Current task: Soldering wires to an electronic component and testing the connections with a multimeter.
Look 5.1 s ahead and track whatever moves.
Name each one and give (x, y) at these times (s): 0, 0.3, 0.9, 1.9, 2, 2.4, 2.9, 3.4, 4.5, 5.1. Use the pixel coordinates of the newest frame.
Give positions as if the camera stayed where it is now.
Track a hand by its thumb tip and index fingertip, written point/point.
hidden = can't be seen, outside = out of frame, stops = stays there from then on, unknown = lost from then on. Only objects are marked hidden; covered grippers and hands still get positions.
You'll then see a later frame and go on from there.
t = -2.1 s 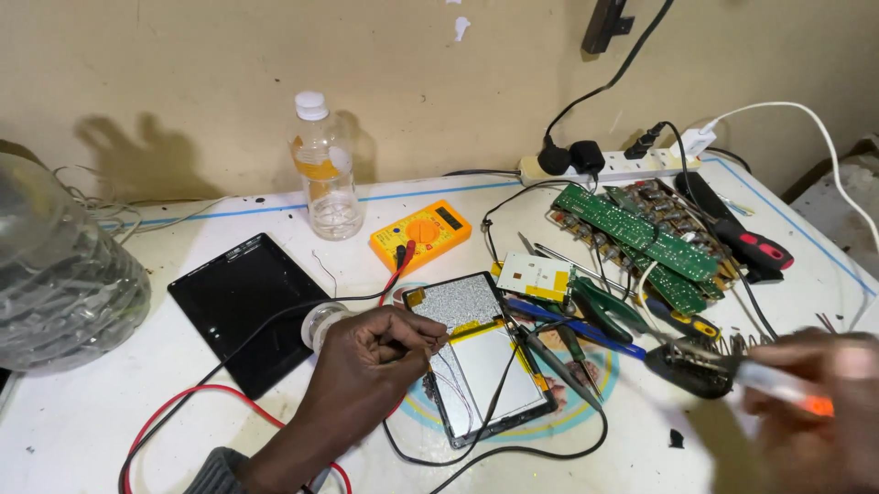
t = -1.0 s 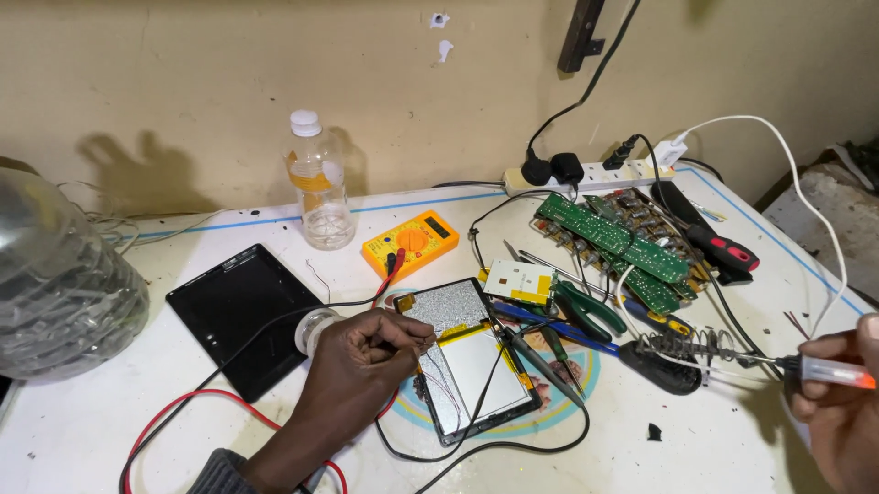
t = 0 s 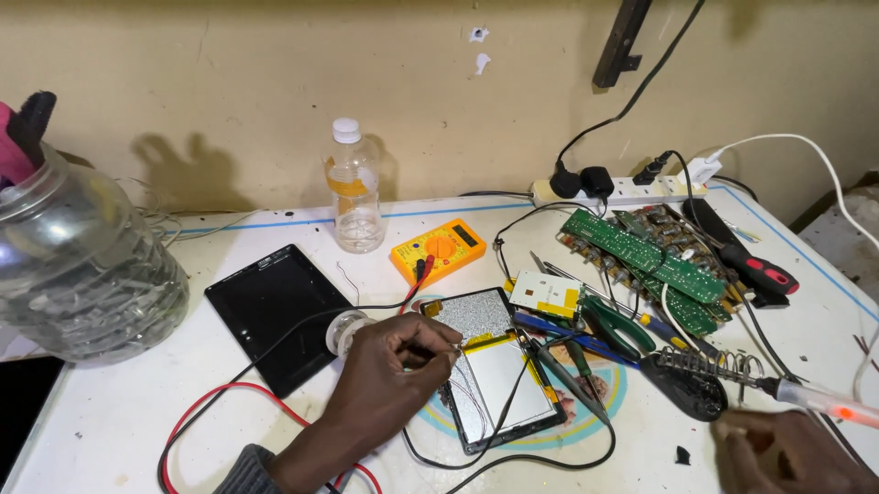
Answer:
thin red and black wires: (467, 380) (466, 380) (445, 360) (456, 364) (455, 364) (455, 360) (458, 359) (463, 354) stops
left hand: (452, 357)/(453, 361) (461, 348)/(469, 348) (441, 344)/(444, 324) (437, 340)/(441, 345) (439, 341)/(436, 356) (429, 345)/(432, 362) (436, 345)/(440, 342) (465, 356)/(457, 347) (461, 354)/(455, 355) (453, 354)/(472, 358)
right hand: (712, 428)/(714, 484) (589, 413)/(588, 404) (457, 365)/(454, 363) (466, 365)/(460, 362) (466, 367)/(460, 364) (481, 351)/(475, 355) (479, 353)/(470, 334) (478, 347)/(472, 343) (468, 348)/(464, 346) (520, 327)/(514, 319)

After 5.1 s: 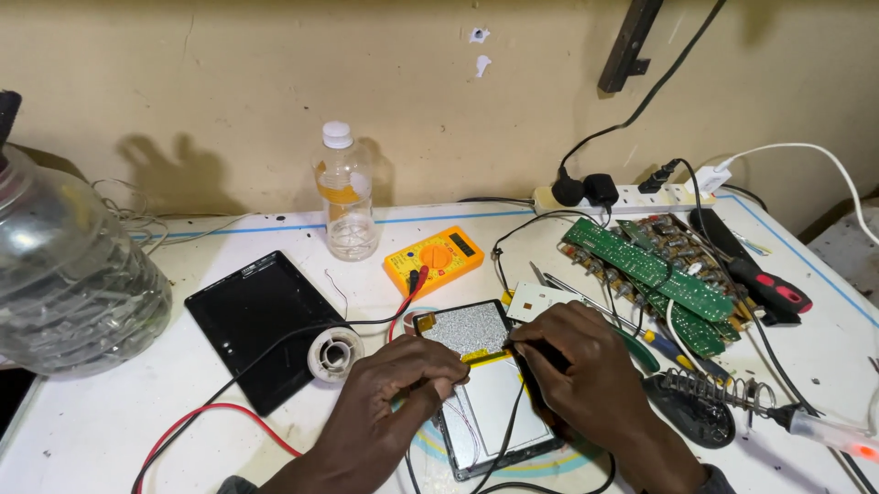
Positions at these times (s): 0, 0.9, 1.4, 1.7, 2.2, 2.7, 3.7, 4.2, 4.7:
black multimeter probe: hidden hidden (549, 385) (540, 382) (611, 346) (531, 359) (477, 344) (478, 341) (472, 348)
red multimeter probe: hidden hidden (341, 485) (341, 485) (341, 485) (355, 452) (387, 361) (392, 353) (390, 363)
thin red and black wires: (463, 379) (448, 376) (446, 380) (446, 380) (446, 380) (446, 380) (446, 380) (446, 380) (438, 371)
left hand: (446, 379)/(467, 383) (418, 350)/(436, 334) (396, 354)/(439, 346) (376, 332)/(417, 327) (364, 310)/(395, 300) (375, 460)/(363, 412) (416, 354)/(425, 327) (415, 349)/(419, 340) (428, 355)/(439, 346)
right hand: (520, 346)/(514, 338) (480, 384)/(454, 378) (591, 334)/(573, 327) (547, 378)/(568, 375) (607, 340)/(603, 350) (527, 363)/(501, 371) (436, 359)/(476, 370) (442, 348)/(456, 360) (441, 354)/(447, 358)

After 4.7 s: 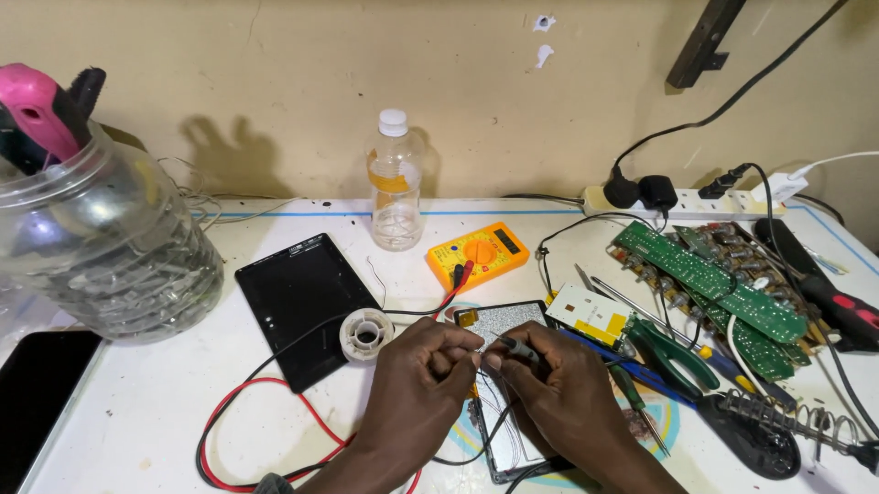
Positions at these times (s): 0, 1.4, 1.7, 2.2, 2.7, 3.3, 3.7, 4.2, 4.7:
black multimeter probe: (523, 353) (561, 375) hidden hidden hidden hidden hidden hidden hidden
left hand: (475, 356)/(486, 348) (472, 364)/(472, 376) stops
right hand: (488, 356)/(493, 360) (527, 367)/(506, 355) (499, 386)/(494, 375) (482, 388)/(500, 387) (493, 395)/(499, 390) (491, 401)/(504, 402) stops

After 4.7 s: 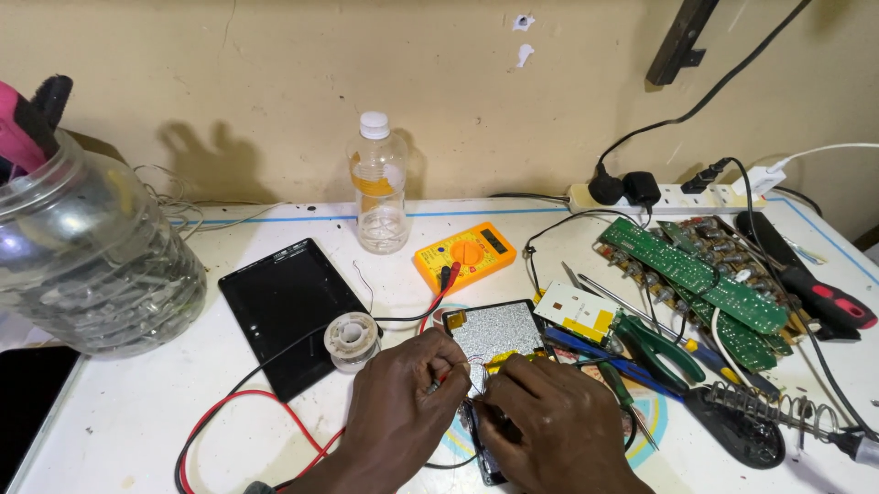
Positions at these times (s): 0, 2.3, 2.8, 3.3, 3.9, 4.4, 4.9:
soldering iron with clear handle: (862, 449) (704, 336) (621, 350) (615, 371) (622, 381) (618, 392) (615, 394)
white spool of solder wire: (353, 340) (416, 410) (421, 422) stops
thin red and black wires: (477, 379) (484, 399) (484, 399) (481, 386) stops
left hand: (461, 372)/(463, 381) (458, 402)/(446, 412) (464, 412)/(465, 415) (463, 402)/(462, 410) stops
right hand: (482, 405)/(492, 406) (730, 352)/(739, 334) (642, 352)/(636, 347) (633, 376)/(627, 364) (639, 378)/(637, 378) (633, 380)/(640, 389) (630, 380)/(634, 389)

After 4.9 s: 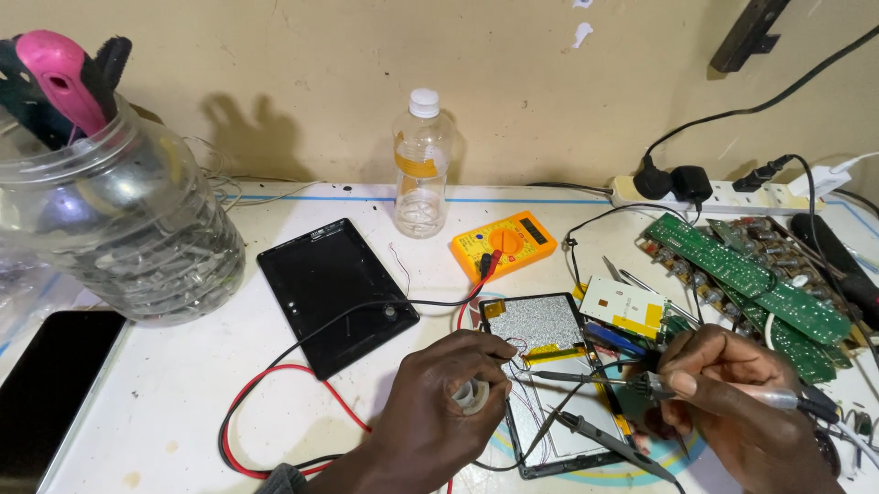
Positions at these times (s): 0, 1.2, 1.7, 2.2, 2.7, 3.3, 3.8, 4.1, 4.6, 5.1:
soldering iron with clear handle: (662, 386) (659, 380) (661, 383) (677, 371) (679, 323) (573, 348) (577, 343) (574, 331) (583, 314) (693, 342)
white spool of solder wire: (467, 395) (464, 392) (464, 393) (472, 396) (474, 422) stops
left hand: (509, 383)/(510, 390) (508, 382)/(510, 386) (507, 383)/(509, 387) (526, 383)/(515, 389) (500, 347)/(512, 335) (514, 358)/(506, 369) (523, 374)/(524, 376) (523, 378)/(521, 380) (515, 369)/(508, 373) (503, 379)/(499, 379)
right hand: (678, 373)/(680, 382) (680, 368)/(681, 378) (679, 372)/(683, 384) (695, 365)/(694, 374) (758, 316)/(679, 302) (538, 377)/(530, 335) (539, 367)/(538, 320) (536, 356)/(534, 315) (562, 348)/(552, 295) (757, 366)/(712, 338)

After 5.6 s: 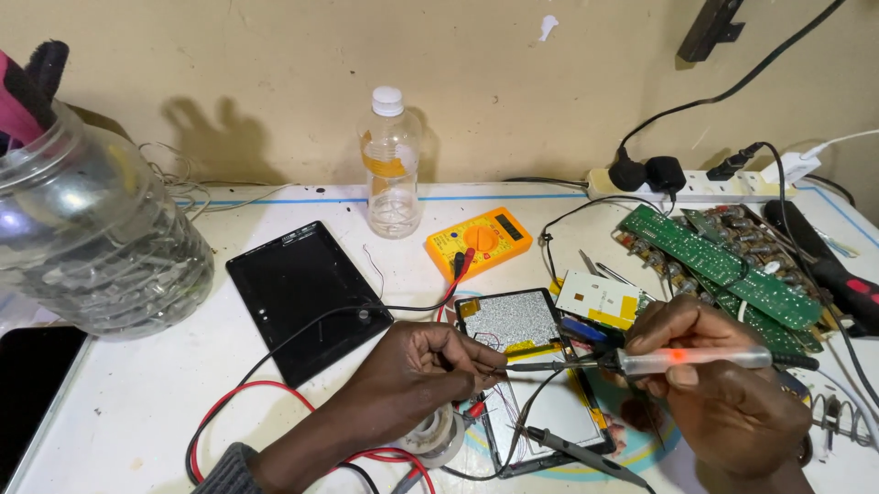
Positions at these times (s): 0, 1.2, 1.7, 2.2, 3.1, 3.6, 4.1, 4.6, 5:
soldering iron with clear handle: (632, 361) (624, 365) (647, 352) (650, 348) (651, 344) (633, 345) (632, 346) (610, 350) (607, 350)
left hand: (477, 383)/(476, 383) (482, 381)/(472, 384) (478, 380)/(473, 383) (480, 378)/(473, 384) (471, 342)/(470, 344) (475, 345)/(475, 358) (484, 361)/(468, 366) (470, 350)/(464, 354) (474, 350)/(465, 355)
right hand: (690, 370)/(642, 352) (684, 374)/(634, 352) (707, 363)/(660, 338) (708, 357)/(666, 336) (712, 357)/(668, 333) (693, 358)/(648, 333) (689, 361)/(647, 336) (663, 360)/(620, 341) (660, 359)/(615, 343)

